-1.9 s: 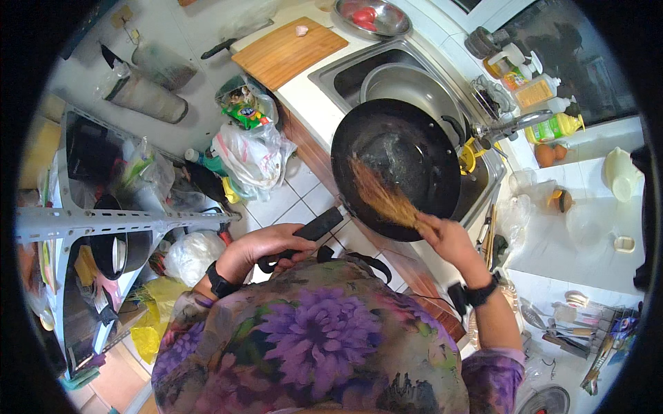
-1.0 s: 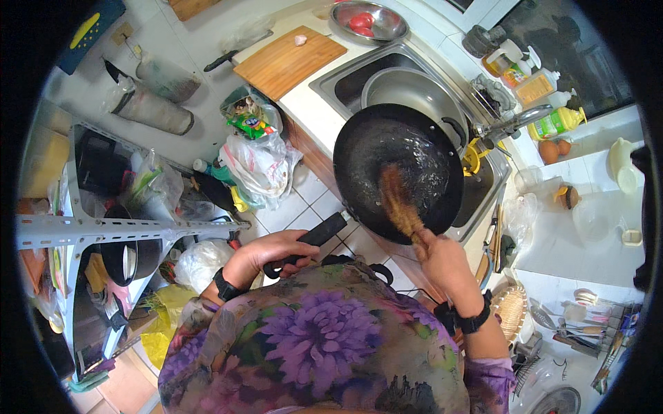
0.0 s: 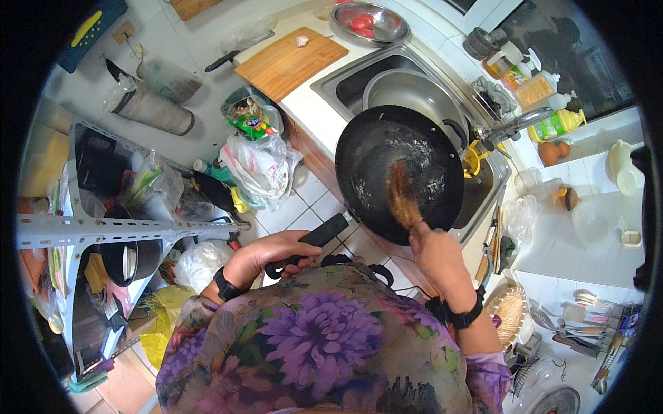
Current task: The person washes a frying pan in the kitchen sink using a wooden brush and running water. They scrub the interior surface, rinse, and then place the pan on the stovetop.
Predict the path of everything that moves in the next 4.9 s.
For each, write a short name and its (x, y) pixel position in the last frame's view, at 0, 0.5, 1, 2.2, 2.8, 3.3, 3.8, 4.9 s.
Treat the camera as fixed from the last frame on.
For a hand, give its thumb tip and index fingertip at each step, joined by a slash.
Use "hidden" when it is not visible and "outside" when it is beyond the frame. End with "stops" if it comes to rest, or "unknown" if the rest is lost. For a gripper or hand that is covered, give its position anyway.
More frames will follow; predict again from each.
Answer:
bamboo pot brush: (405, 202) (405, 212) (421, 220) (392, 204) (380, 176) (389, 212) (415, 215) (415, 201)
right hand: (414, 232)/(418, 223) (424, 247)/(426, 236) (444, 242)/(442, 230) (429, 237)/(426, 220) (405, 218)/(408, 206) (409, 240)/(410, 226) (429, 245)/(430, 238) (426, 230)/(428, 221)

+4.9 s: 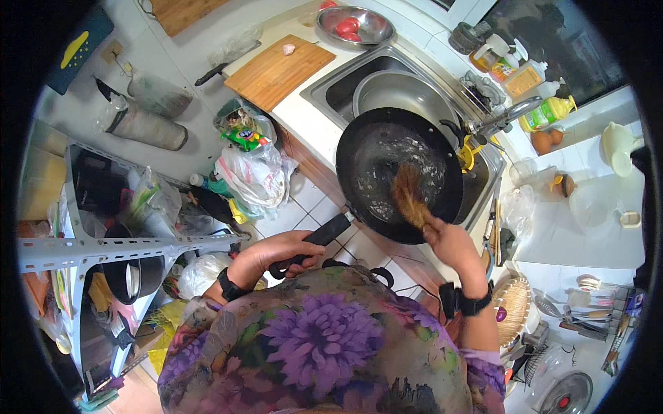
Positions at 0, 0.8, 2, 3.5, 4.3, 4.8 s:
black wok pan: (399, 175) (399, 176) (412, 175) (468, 191) (481, 187) (486, 186)
bamboo pot brush: (411, 201) (392, 211) (370, 155) (427, 182) (400, 156) (408, 210)
left hand: (324, 249)/(311, 257) (324, 251)/(312, 258) (336, 253)/(321, 255) (404, 267)/(391, 271) (425, 255)/(414, 248) (431, 247)/(420, 244)
right hand: (424, 228)/(426, 219) (430, 229)/(425, 218) (386, 198)/(389, 188) (449, 213)/(444, 202) (429, 205)/(424, 193) (456, 248)/(448, 233)

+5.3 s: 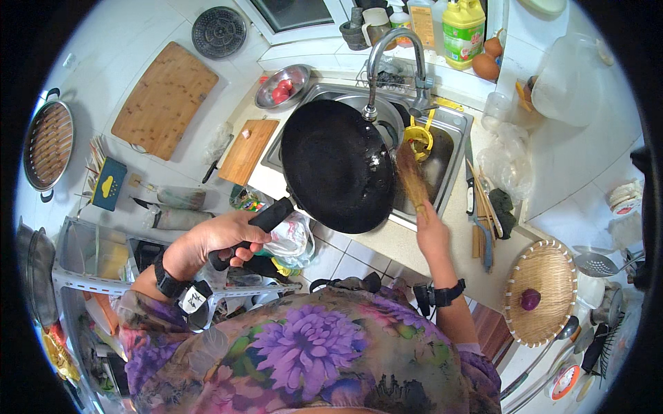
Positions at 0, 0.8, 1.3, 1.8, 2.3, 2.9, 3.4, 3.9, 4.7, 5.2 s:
black wok pan: (338, 166) (330, 173) (319, 176) (310, 179) (329, 171) (334, 168) (334, 168) (336, 169) (334, 168) (318, 180)
bamboo pot brush: (413, 183) (398, 178) (390, 178) (433, 187) (372, 187) (372, 187) (372, 187) (372, 187) (372, 187) (344, 204)
left hand: (272, 239)/(259, 241) (271, 262)/(265, 258) (261, 255)/(257, 252) (263, 254)/(264, 249) (284, 258)/(286, 253) (295, 260)/(295, 260) (293, 258)/(293, 258) (292, 259)/(294, 260) (291, 258)/(296, 259) (278, 262)/(288, 257)
right hand: (418, 216)/(424, 202) (399, 205)/(405, 190) (401, 210)/(403, 199) (427, 229)/(437, 218) (394, 185)/(399, 178) (439, 119)/(441, 116) (433, 124)/(437, 117) (436, 116)/(434, 117) (433, 106)/(433, 109) (360, 233)/(358, 211)

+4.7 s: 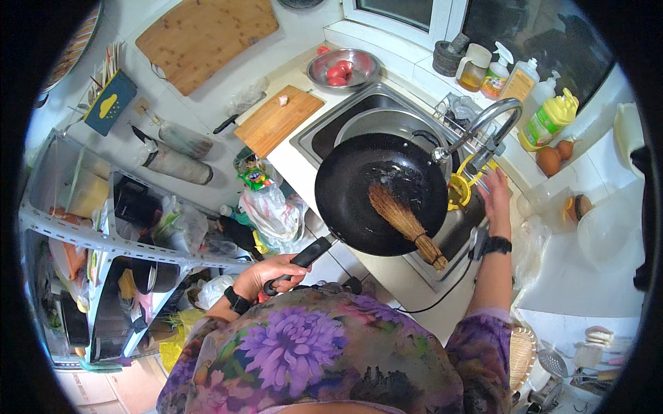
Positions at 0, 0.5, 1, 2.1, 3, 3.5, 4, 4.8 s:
black wok pan: (381, 194) (364, 203) (343, 209) (342, 211) (348, 210) (350, 210) (367, 215) (396, 236)
bamboo pot brush: (405, 223) (372, 229) (389, 256) (399, 232) (340, 208) (342, 241) (359, 249) (368, 246)
left hand: (303, 272)/(306, 272) (287, 269)/(297, 266) (279, 266)/(284, 265) (278, 264)/(280, 265) (279, 265)/(286, 264) (278, 268)/(277, 267) (279, 277)/(282, 271) (293, 280)/(290, 273)
right hand: (491, 173)/(487, 171) (382, 269)/(387, 247) (397, 280)/(404, 273) (396, 259)/(402, 256) (352, 239)/(357, 226) (353, 264)/(352, 245) (369, 273)/(371, 267) (404, 280)/(399, 267)

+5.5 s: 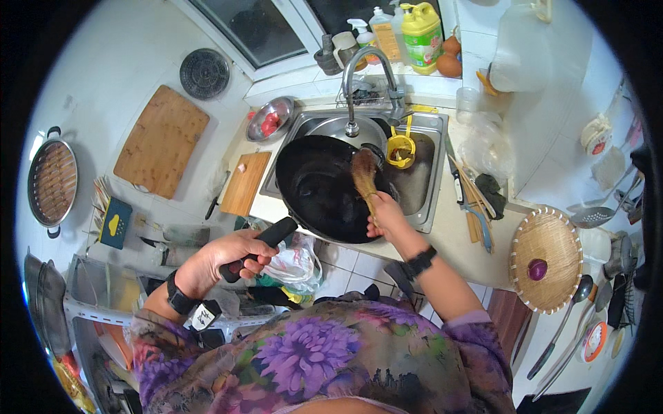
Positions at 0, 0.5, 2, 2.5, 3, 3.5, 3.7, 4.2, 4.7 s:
black wok pan: (331, 188) (334, 187) (324, 184) (319, 186) (322, 184) (324, 183) (323, 184) (321, 191) (299, 208)
bamboo pot brush: (366, 180) (356, 176) (377, 189) (376, 185) (386, 181) (376, 205) (404, 176) (367, 178) (353, 218)
left hand: (274, 252)/(274, 251) (276, 248)/(267, 251) (262, 248)/(257, 249) (265, 264)/(265, 261) (266, 259)/(264, 258) (264, 262)/(261, 259) (262, 260)/(260, 259) (261, 265)/(258, 264) (254, 274)/(253, 270)
right hand: (370, 196)/(366, 195) (366, 200)/(371, 188) (395, 221)/(397, 208) (374, 209)/(377, 200) (401, 211)/(406, 198) (398, 221)/(395, 209) (420, 203)/(423, 191) (389, 202)/(391, 195) (383, 223)/(384, 222)

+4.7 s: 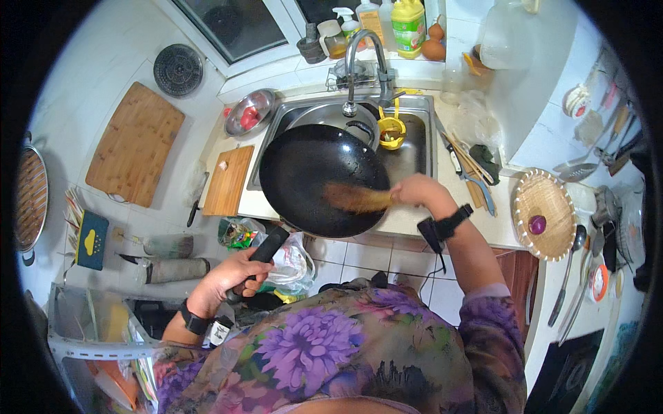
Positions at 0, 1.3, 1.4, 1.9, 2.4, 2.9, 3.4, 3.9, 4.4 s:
black wok pan: (324, 181) (574, 392) (584, 397) (594, 392) (589, 386) (587, 382) (581, 392) stops
bamboo pot brush: (360, 198) (519, 400) (515, 413) outside outside outside outside (300, 398) (291, 265)
left hand: (270, 268)/(268, 265) (471, 348)/(476, 337) (522, 358)/(523, 351) (575, 361)/(573, 356) (590, 315)/(587, 317) (595, 310)/(596, 303) (533, 378)/(539, 377) outside outside
right hand: (394, 198)/(392, 198) outside outside outside outside outside outside (321, 379)/(314, 373) (308, 264)/(314, 267)

